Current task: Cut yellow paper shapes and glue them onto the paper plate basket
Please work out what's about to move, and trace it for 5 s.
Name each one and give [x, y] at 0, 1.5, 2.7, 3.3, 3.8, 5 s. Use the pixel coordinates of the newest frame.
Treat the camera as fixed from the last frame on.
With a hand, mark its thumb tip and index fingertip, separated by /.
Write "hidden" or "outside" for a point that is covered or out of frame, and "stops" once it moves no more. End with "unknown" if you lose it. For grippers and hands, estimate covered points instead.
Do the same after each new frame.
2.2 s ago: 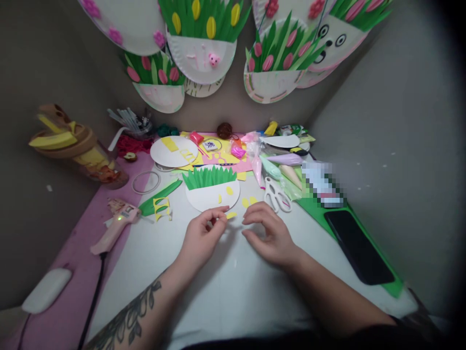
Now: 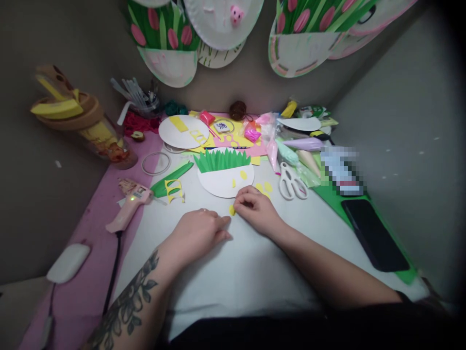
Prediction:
left hand: [228, 235]/[224, 230] [223, 232]/[229, 226] [223, 235]/[229, 227] [222, 230]/[228, 222] [221, 230]/[228, 220] [243, 194]/[237, 181]
right hand: [236, 205]/[235, 211] [237, 205]/[234, 211] [235, 206]/[234, 212] [235, 206]/[235, 212] [241, 211]/[231, 211] [260, 201]/[254, 200]

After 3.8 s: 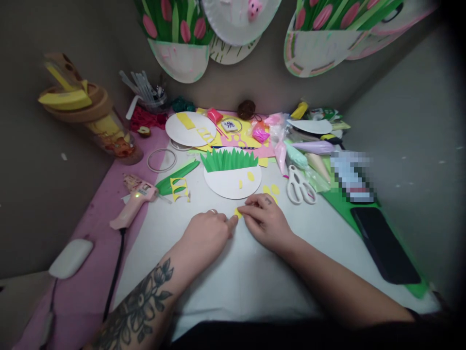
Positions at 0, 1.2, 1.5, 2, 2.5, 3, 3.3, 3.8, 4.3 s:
small folded yellow paper piece: [240, 185] [240, 185] [240, 185] [240, 185] [242, 184] [251, 188] [257, 192] [269, 198] hidden
left hand: [227, 232]/[234, 222] [253, 196]/[246, 182] [257, 200]/[248, 185] [248, 196]/[237, 177] [241, 183]/[240, 183] [241, 176]/[240, 176] [241, 177]/[241, 180] [278, 198]/[264, 206] [276, 200]/[266, 208]
right hand: [247, 213]/[238, 212] [269, 204]/[264, 203] [270, 199]/[268, 202] [268, 202]/[272, 206] [273, 197]/[277, 200] [275, 197]/[279, 200] [275, 199]/[278, 202] [279, 193]/[281, 195] [275, 198]/[277, 200]

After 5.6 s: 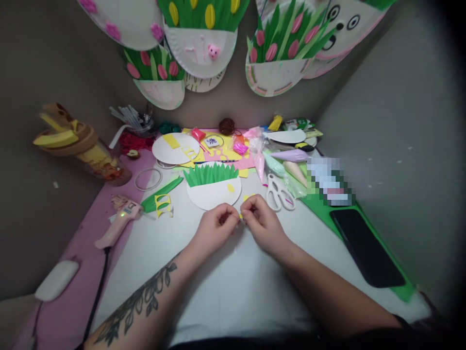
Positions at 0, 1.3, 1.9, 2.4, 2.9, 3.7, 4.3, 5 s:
yellow paper petal: [241, 217] hidden [238, 214] [236, 211] [236, 216] [235, 216] [237, 214] [220, 201]
small folded yellow paper piece: [240, 217] hidden [237, 214] [235, 211] [235, 216] [235, 216] [236, 214] [220, 201]
left hand: [238, 216]/[238, 222] [236, 213]/[238, 217] [234, 213]/[233, 218] [233, 208]/[233, 211] [235, 217]/[231, 204] [233, 218]/[233, 223] [233, 221]/[234, 222] [224, 202]/[223, 204]
right hand: [242, 211]/[245, 213] [239, 211]/[237, 209] [242, 209]/[243, 216] [237, 211]/[236, 216] [239, 212]/[237, 213] [237, 210]/[238, 215] [240, 208]/[241, 213] [272, 202]/[281, 200]

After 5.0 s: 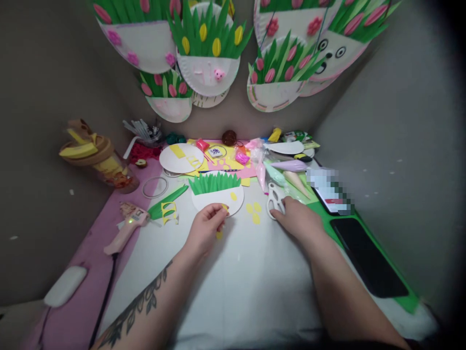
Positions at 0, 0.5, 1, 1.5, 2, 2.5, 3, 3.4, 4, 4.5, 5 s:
white scissors: [275, 200] [286, 195] [259, 209] [251, 214] stops
yellow paper petal: [225, 208] [232, 188] hidden hidden hidden hidden hidden hidden hidden hidden hidden
small folded yellow paper piece: [225, 208] [232, 188] [241, 176] [237, 179] stops
left hand: [229, 210]/[228, 211] [237, 192]/[232, 189] [245, 176]/[240, 181] [243, 179]/[243, 184] [243, 179]/[241, 186] [241, 179]/[239, 188] [242, 180]/[239, 189] [242, 180]/[240, 189] [240, 181]/[238, 187] [241, 179]/[240, 184] [240, 181]/[239, 190]
right hand: [274, 210]/[283, 208] [279, 213]/[276, 207] [249, 225]/[250, 219] [245, 228]/[244, 222] [242, 227]/[243, 223] [240, 227]/[245, 226] [241, 227]/[245, 227] [242, 227]/[244, 227] [241, 227]/[246, 227] stops

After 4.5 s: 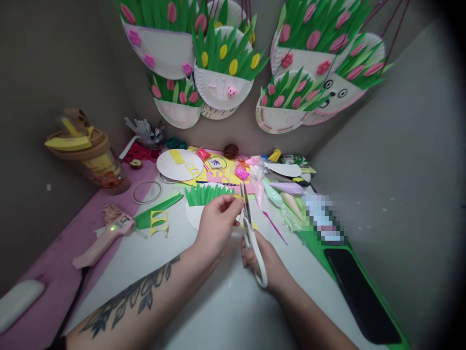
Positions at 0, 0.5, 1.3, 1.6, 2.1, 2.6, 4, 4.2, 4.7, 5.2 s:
white scissors: [250, 233] [249, 234] [250, 235] [250, 234] [253, 234] [253, 234] [255, 234] [257, 235] stops
left hand: [245, 198]/[243, 203] [244, 200]/[241, 209] [246, 201]/[244, 209] [244, 200]/[243, 208] [245, 202]/[245, 209] [245, 203]/[243, 210] [244, 204]/[242, 213] [243, 205]/[241, 215] [242, 207]/[240, 215] [241, 209]/[239, 217]
right hand: [242, 249]/[244, 249] [241, 249]/[245, 250] [245, 251]/[246, 252] [244, 249]/[246, 251] [249, 249]/[247, 251] [248, 252]/[251, 252] [250, 254]/[255, 251] [253, 256]/[254, 251] [256, 256]/[257, 250] [263, 259]/[262, 251]

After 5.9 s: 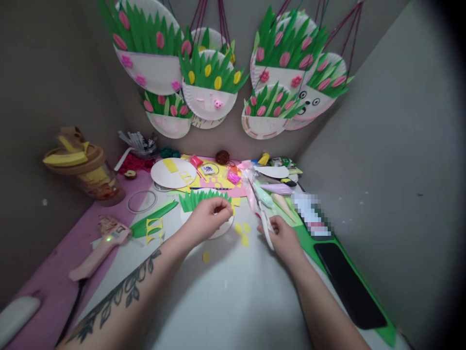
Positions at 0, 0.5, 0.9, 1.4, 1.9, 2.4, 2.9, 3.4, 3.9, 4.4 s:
small folded yellow paper piece: [232, 209] [231, 234] [226, 236] [223, 241] [222, 241] [222, 241] [223, 240] [226, 242] [222, 243] [224, 235]
left hand: [233, 211]/[230, 217] [233, 236]/[227, 243] [225, 239]/[224, 240] [224, 242]/[219, 250] [219, 243]/[221, 247] [218, 242]/[221, 246] [217, 244]/[221, 246] [222, 247]/[221, 254] [219, 241]/[218, 245] [223, 241]/[222, 246]
right hand: [259, 228]/[266, 228] [260, 226]/[255, 223] [227, 239]/[228, 240] [232, 245]/[223, 245] [231, 235]/[233, 242] [227, 242]/[223, 244] [236, 237]/[233, 242] [231, 243]/[226, 246] [223, 247]/[224, 251] [226, 237]/[227, 241]

